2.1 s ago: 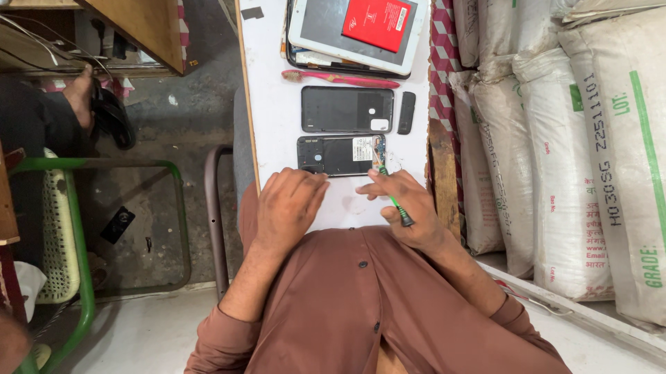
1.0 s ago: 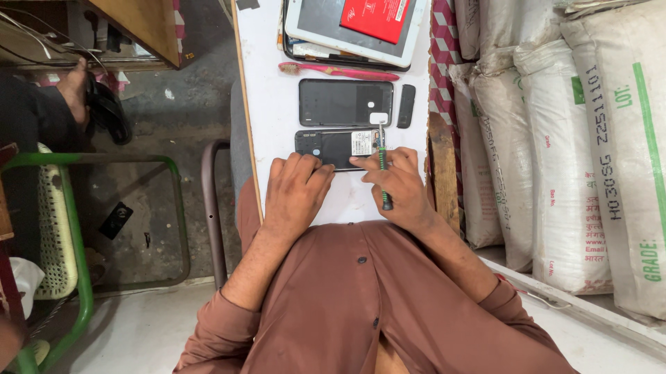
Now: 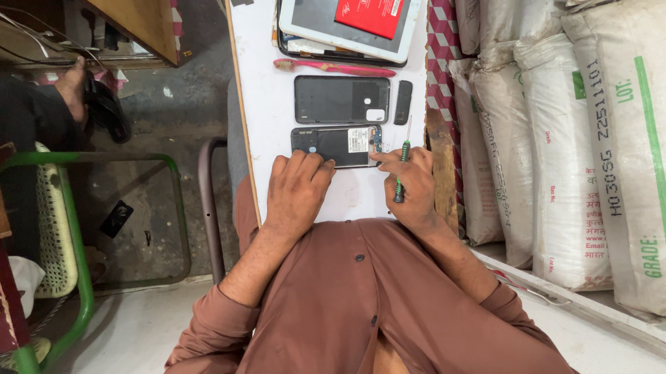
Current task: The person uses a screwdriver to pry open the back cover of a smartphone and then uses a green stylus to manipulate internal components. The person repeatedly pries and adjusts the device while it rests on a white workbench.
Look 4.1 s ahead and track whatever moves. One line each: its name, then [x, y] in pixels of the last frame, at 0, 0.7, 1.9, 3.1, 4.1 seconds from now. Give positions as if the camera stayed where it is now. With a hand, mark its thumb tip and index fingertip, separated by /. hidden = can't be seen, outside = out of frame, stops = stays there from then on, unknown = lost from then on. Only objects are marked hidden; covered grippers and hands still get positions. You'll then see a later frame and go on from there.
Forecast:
left hand: [331, 173]/[330, 163] [332, 169]/[325, 169] [309, 104]/[301, 105] [332, 118]/[325, 118] [326, 146]/[313, 126]

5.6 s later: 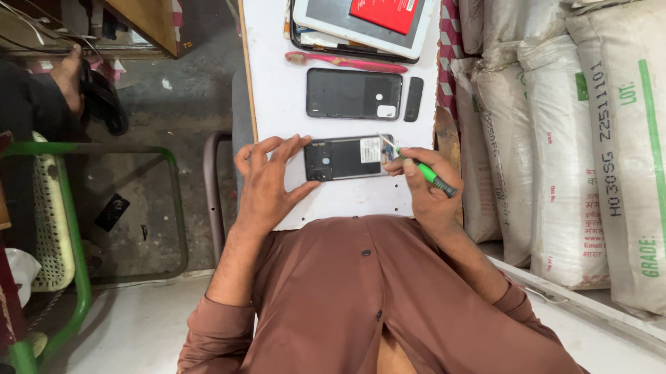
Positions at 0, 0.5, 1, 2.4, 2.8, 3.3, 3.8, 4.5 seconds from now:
green and black screwdriver: [419, 167] [395, 150] [371, 136] hidden [342, 143] [344, 136] [349, 133] [350, 133]
left hand: [318, 185]/[295, 134] [332, 185]/[311, 133] [329, 187]/[310, 133] [326, 186]/[308, 132] [326, 186]/[309, 132] [326, 186]/[307, 131] [328, 186]/[311, 133] [328, 157]/[326, 140]
right hand: [409, 166]/[404, 152] [384, 153]/[409, 122] [366, 140]/[392, 119] [338, 150]/[336, 141] [343, 147]/[335, 132] [339, 155]/[340, 127] [340, 143]/[343, 118] [347, 139]/[344, 117]

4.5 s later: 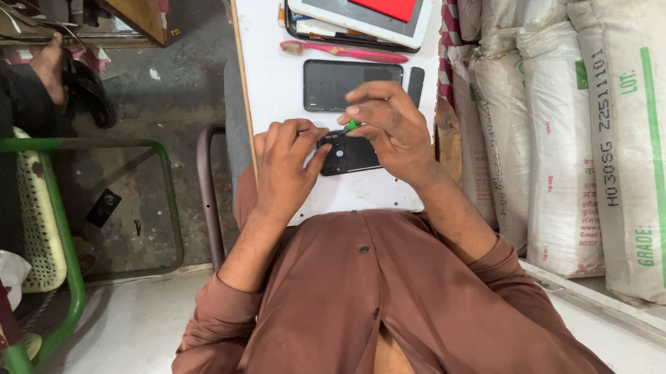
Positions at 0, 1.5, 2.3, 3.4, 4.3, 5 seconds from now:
green and black screwdriver: [352, 125] [414, 103] [435, 97] [453, 108] [366, 126] [373, 152]
left hand: [328, 149]/[325, 131] [345, 140]/[340, 135] [343, 107]/[340, 102] [326, 111]/[322, 98] [330, 179]/[306, 123] [331, 179]/[309, 123]
right hand: [348, 131]/[346, 108] [415, 109]/[450, 74] [433, 101]/[475, 68] [450, 110]/[496, 80] [373, 132]/[391, 105] [378, 157]/[396, 132]

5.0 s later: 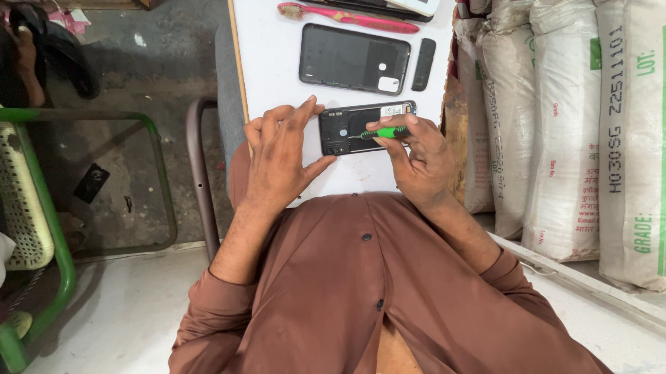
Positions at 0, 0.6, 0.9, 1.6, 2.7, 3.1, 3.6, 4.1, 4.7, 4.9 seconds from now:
green and black screwdriver: [382, 133] [369, 142] [359, 144] hidden [360, 135] [360, 139] hidden hidden hidden hidden
black smartphone with exposed internals: [367, 128] [366, 128] [365, 128] [366, 129] [364, 129] [365, 131] [373, 275] [370, 241] [366, 128] [365, 127]
left hand: [334, 161]/[312, 99] [334, 161]/[311, 98] [333, 161]/[311, 98] [332, 160]/[313, 98] [331, 161]/[311, 98] [331, 165]/[315, 107] [355, 303]/[347, 280] [351, 261]/[345, 245] [341, 153]/[335, 133] [340, 152]/[332, 133]
right hand: [386, 139]/[409, 112] [362, 148]/[377, 135] [351, 152]/[364, 140] [358, 144]/[343, 138] [359, 146]/[358, 126] [358, 156]/[363, 142] [367, 291]/[359, 284] [365, 251]/[355, 241] [349, 152]/[355, 134] [367, 142]/[360, 137]

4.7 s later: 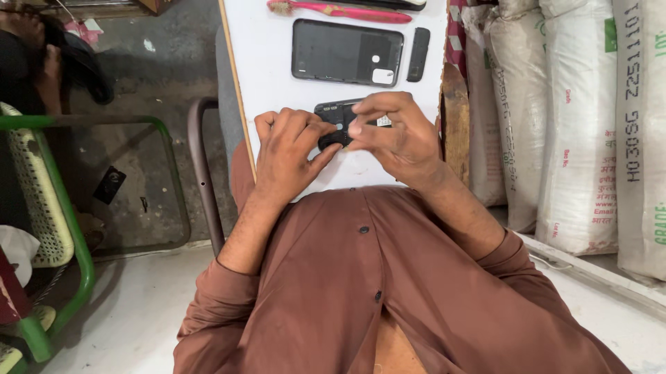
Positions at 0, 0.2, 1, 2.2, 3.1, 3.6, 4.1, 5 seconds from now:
green and black screwdriver: hidden hidden [395, 110] [408, 109] [402, 111] [377, 97] [392, 87] [339, 110]
left hand: [339, 147]/[331, 128] [338, 147]/[329, 128] [340, 143]/[336, 127] [334, 130]/[337, 137] [330, 157]/[311, 100] [327, 156]/[300, 91] [322, 156]/[290, 90] [241, 132]/[236, 124]
right hand: [343, 145]/[347, 127] [362, 136]/[353, 129] [399, 115]/[421, 79] [409, 113]/[436, 78] [403, 113]/[436, 82] [382, 103]/[411, 66] [396, 93]/[434, 56] [343, 119]/[356, 89]

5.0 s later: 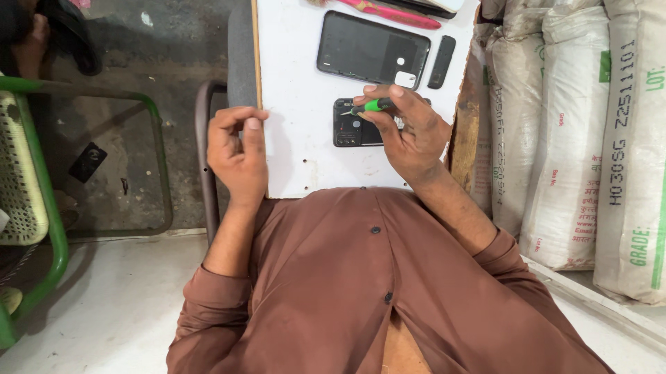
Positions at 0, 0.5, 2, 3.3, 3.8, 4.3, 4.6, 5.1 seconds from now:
green and black screwdriver: [369, 106] [362, 110] [343, 108] [348, 104] [346, 108] [348, 104] [352, 105] [366, 107]
left hand: [256, 120]/[252, 110] [216, 104]/[214, 99] [319, 131]/[313, 106] [335, 135]/[328, 109] [333, 129]/[328, 109] [314, 129]/[327, 113] [323, 125]/[326, 111] [328, 120]/[327, 111]
right hand: [369, 116]/[394, 87] [348, 119]/[376, 98] [333, 128]/[341, 94] [349, 113]/[345, 93] [337, 134]/[343, 96] [347, 105]/[346, 86] [343, 111]/[352, 90] [363, 117]/[379, 91]

